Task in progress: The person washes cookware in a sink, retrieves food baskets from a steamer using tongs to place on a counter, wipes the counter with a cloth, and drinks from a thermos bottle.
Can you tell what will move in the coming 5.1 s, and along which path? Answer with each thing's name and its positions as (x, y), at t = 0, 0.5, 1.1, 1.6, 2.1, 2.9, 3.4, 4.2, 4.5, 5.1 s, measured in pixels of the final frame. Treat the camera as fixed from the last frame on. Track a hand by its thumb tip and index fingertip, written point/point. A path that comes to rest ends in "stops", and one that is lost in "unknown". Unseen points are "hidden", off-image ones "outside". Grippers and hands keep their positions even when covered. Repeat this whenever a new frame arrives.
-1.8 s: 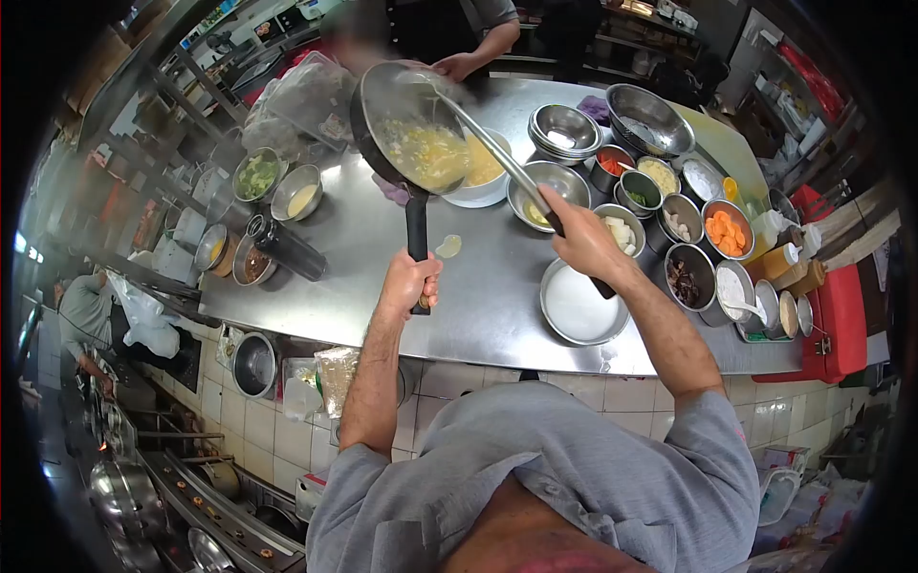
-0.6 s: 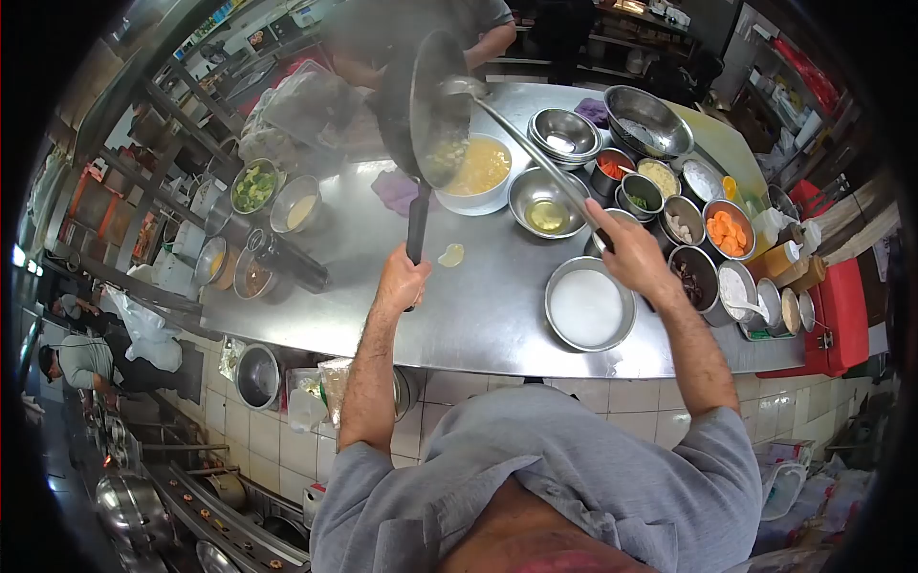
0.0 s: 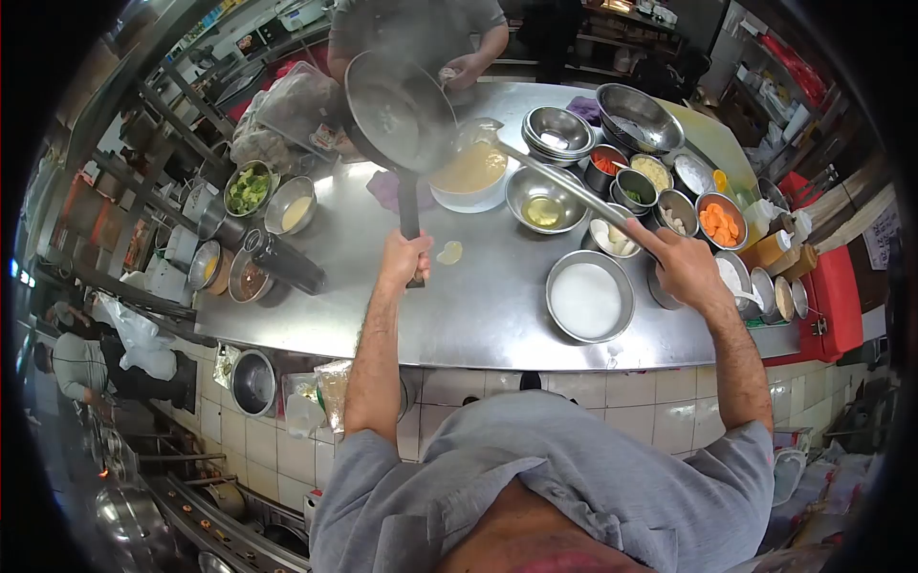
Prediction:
grey frying pan with black handle: (400, 117) (378, 190) (335, 201) (349, 242) (457, 503) outside hidden outside stops
long steel ladle with dark wooden handle: (568, 183) (438, 233) (392, 275) (412, 290) (471, 399) (559, 552) outside outside outside outside
purple cloth: (387, 191) (397, 177) (405, 168) (440, 239) (476, 315) (491, 330) (460, 308) outside outside hidden
left hand: (430, 241)/(421, 241) (414, 300)/(413, 299) (406, 366)/(400, 357) (427, 397)/(422, 379) (505, 524)/(497, 507) (626, 569)/(616, 567) outside outside outside outside
right hand: (667, 262)/(632, 220) (473, 270)/(467, 247) (387, 198)/(380, 183) (422, 238)/(425, 238) (467, 321)/(471, 320) (477, 338)/(457, 321) (450, 318)/(431, 313) outside outside outside

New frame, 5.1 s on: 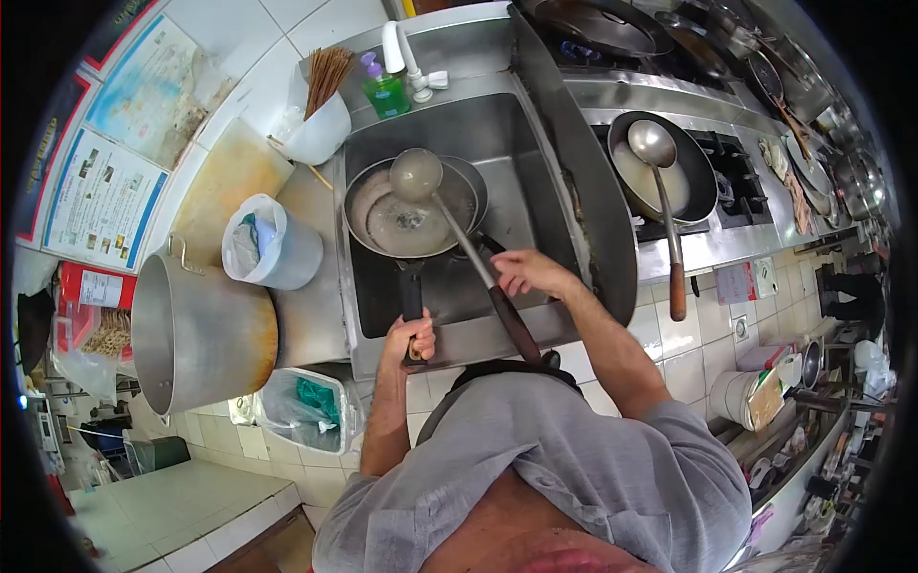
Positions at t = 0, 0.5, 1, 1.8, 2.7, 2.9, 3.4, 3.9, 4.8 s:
grey frying pan with black handle: (413, 215) (423, 254) (422, 271) (449, 240) (448, 269) stops
long steel ladle with dark wooden handle: (466, 246) (478, 247) (483, 252) (514, 248) (513, 236) (506, 220) (519, 205) (484, 224) (475, 218)
black pan with yellowish outside: (473, 186) (438, 194) (430, 195) (453, 183) (460, 189) (455, 189) (453, 196) (461, 199) (450, 206)
small steel bowl: (443, 209) (443, 209) (430, 206) (435, 173) (438, 197) (435, 194) (426, 186) (464, 173) (471, 194)
left hand: (426, 319)/(427, 312) (420, 326)/(426, 322) (406, 326)/(402, 329) (453, 270)/(443, 277) (485, 222)/(492, 230) (488, 232)/(486, 240) (465, 264)/(463, 269) (468, 261)/(452, 266) (497, 237)/(500, 242)
right hand: (499, 270)/(495, 265) (498, 263)/(502, 257) (479, 237)/(490, 235) (493, 227)/(499, 224) (510, 244)/(514, 251) (507, 241)/(509, 241) (521, 255)/(527, 245) (485, 251)/(489, 259) (429, 81)/(434, 76)

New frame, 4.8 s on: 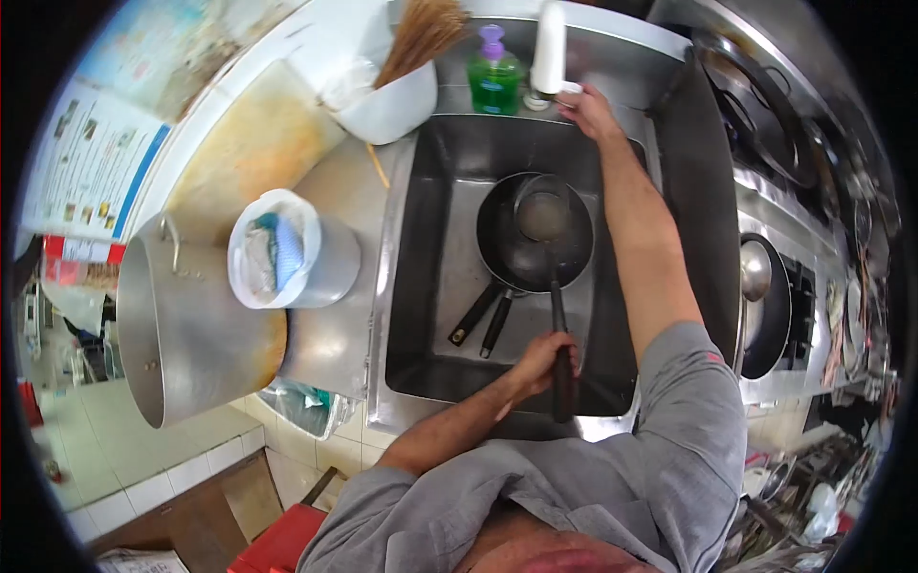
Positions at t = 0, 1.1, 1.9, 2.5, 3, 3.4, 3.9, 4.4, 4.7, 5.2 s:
long steel ladle with dark wooden handle: (555, 298) (452, 332) (422, 338) (381, 349) (390, 390) (396, 386) (421, 385) (418, 409) (413, 417) (418, 400)
blue-grey scrubbing sponge: (288, 248) (297, 259) (266, 246) (250, 265) (255, 280) (236, 260) (482, 224) (467, 229) (460, 232) (461, 239)
left hand: (573, 337)/(572, 341) (446, 390)/(435, 363) (417, 409)/(410, 388) (405, 416)/(400, 400) (418, 421)/(413, 408) (428, 418)/(421, 408) (423, 452)/(422, 443) (409, 466)/(412, 447) (418, 468)/(420, 456) (416, 446)/(416, 442)
right hand: (556, 91)/(562, 85) (275, 260)/(285, 233) (265, 277)/(252, 209) (216, 219)/(218, 215) (267, 292)/(252, 290) (242, 273)/(231, 254) (494, 247)/(477, 210) (492, 306)/(446, 309) (458, 232)/(451, 215) (456, 253)/(453, 238)

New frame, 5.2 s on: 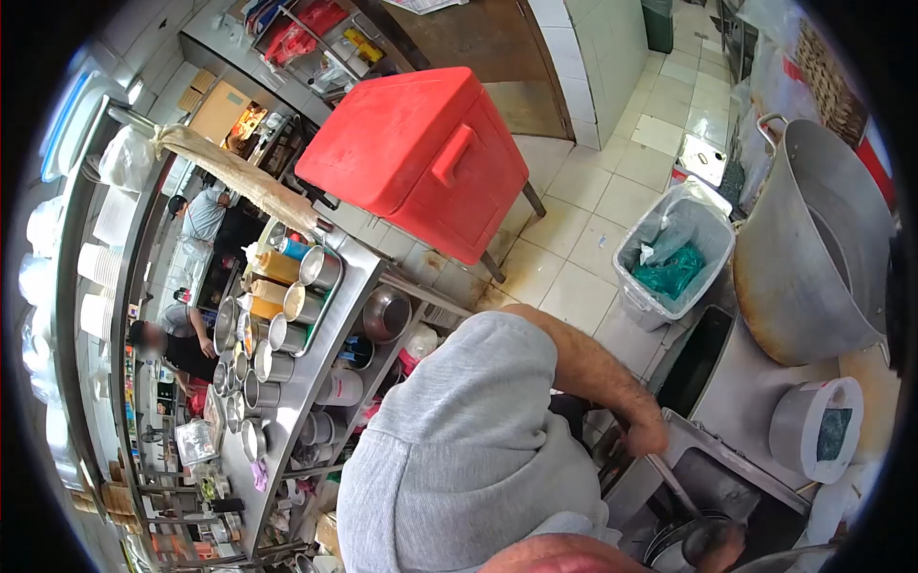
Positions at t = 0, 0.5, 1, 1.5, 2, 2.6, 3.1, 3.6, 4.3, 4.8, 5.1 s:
long steel ladle with dark wooden handle: (670, 481) (682, 487) (685, 500) (680, 570) (685, 545) (694, 546) (664, 563) (702, 560) (689, 545) (676, 520) (678, 513)
blue-grey scrubbing sponge: (731, 521) (725, 516) (719, 511) outside (697, 553) outside outside outside (681, 549) (708, 541) (710, 560)
left hand: (626, 448)/(626, 442) (634, 457)/(634, 453) (639, 478)/(643, 474) (653, 541)/(666, 530) (657, 529)/(664, 522) (653, 523)/(664, 517) (632, 521)/(645, 514) (664, 538)/(674, 534) (665, 512)/(679, 495) (643, 461)/(666, 458) (645, 465)/(667, 459)
right hand: (729, 524)/(737, 521) (715, 533)/(711, 543) (729, 504)/(728, 519) outside (703, 568)/outside outside outside outside (696, 552)/(686, 559) (683, 558)/(713, 545) (704, 566)/outside

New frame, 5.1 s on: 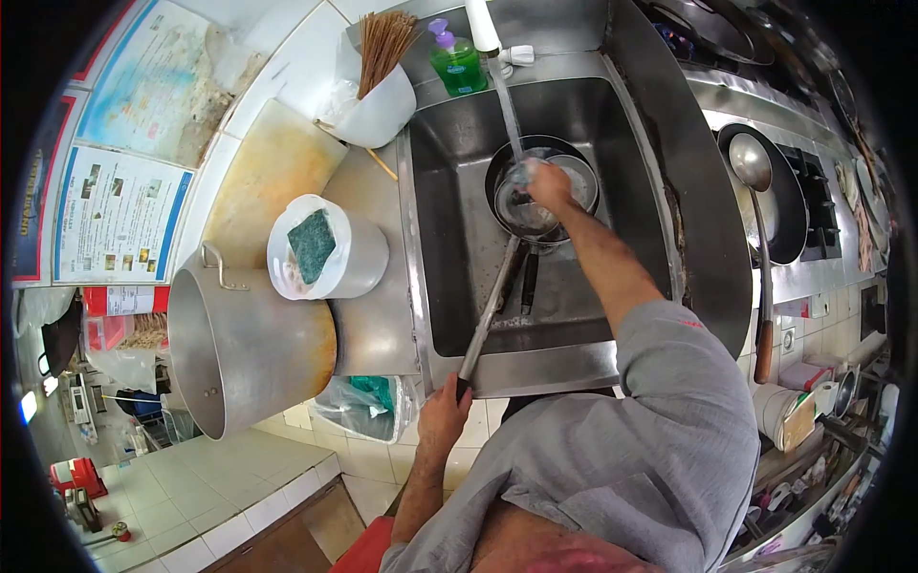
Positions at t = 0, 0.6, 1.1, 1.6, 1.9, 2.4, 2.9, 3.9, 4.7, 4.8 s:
long steel ladle with dark wooden handle: (492, 305) (515, 266) (499, 267) (484, 277) (479, 266) (491, 209) (545, 185) (552, 203) (536, 146) (537, 150)
blue-grey scrubbing sponge: (522, 176) (520, 198) (511, 221) (281, 231) (291, 232) stops
left hand: (470, 393)/(454, 375) (505, 344)/(492, 339) (502, 303)/(498, 309) (495, 326)/(489, 331) (477, 341)/(474, 339) (493, 306)/(478, 270) (460, 104)/(466, 103) (522, 136)/(515, 130) (505, 78)/(495, 72) (487, 81)/(481, 77)
right hand: (524, 189)/(530, 172) (526, 181)/(521, 188) (495, 233)/(498, 221) (277, 253)/(270, 204) (504, 139)/(529, 122) (510, 108)/(500, 103) (493, 142)/(500, 152) (506, 130)/(520, 144) (506, 121)/(512, 132) (526, 155)/(537, 149)

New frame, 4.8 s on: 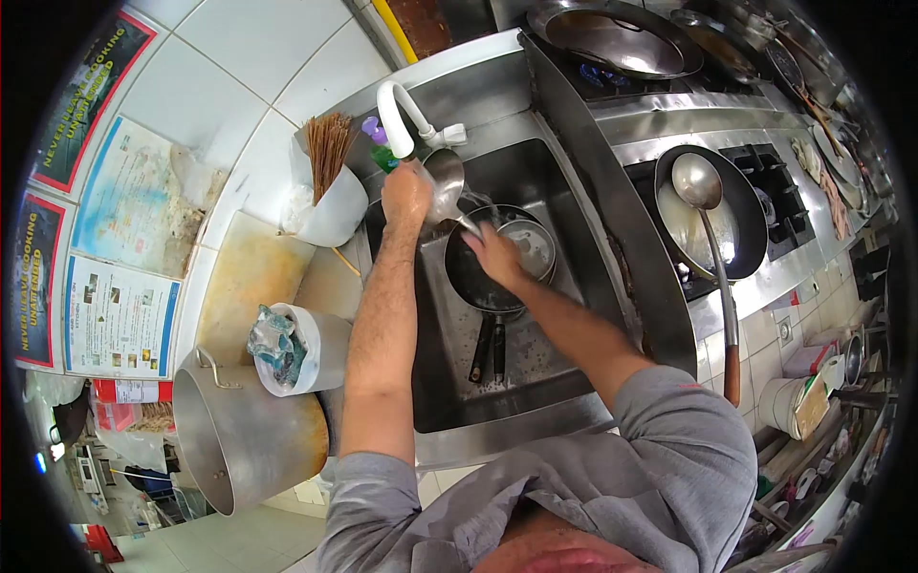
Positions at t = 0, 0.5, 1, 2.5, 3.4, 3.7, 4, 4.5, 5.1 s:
long steel ladle with dark wooden handle: (476, 232) (506, 268) (485, 243) (428, 311) (530, 455) (791, 440) (816, 398) (786, 297) hidden
white faucet handle: (453, 135) (453, 135) (453, 135) (453, 135) (585, 286) hidden hidden hidden hidden
left hand: (418, 176)/(413, 172) (429, 209)/(426, 195) (418, 147)/(404, 142) (367, 276)/(379, 286) (391, 416)/(449, 429) (792, 424)/(779, 415) (806, 357)/(800, 366) (780, 300)/(792, 294) (821, 277)/(822, 285)
right hand: (468, 238)/(479, 228) (439, 196)/(442, 176) (498, 300)/(503, 288) (447, 125)/(458, 124) (596, 479)/(608, 456) (756, 518)/(770, 473) (801, 480)/(812, 440) (819, 408)/(819, 399) (813, 421)/(812, 419)

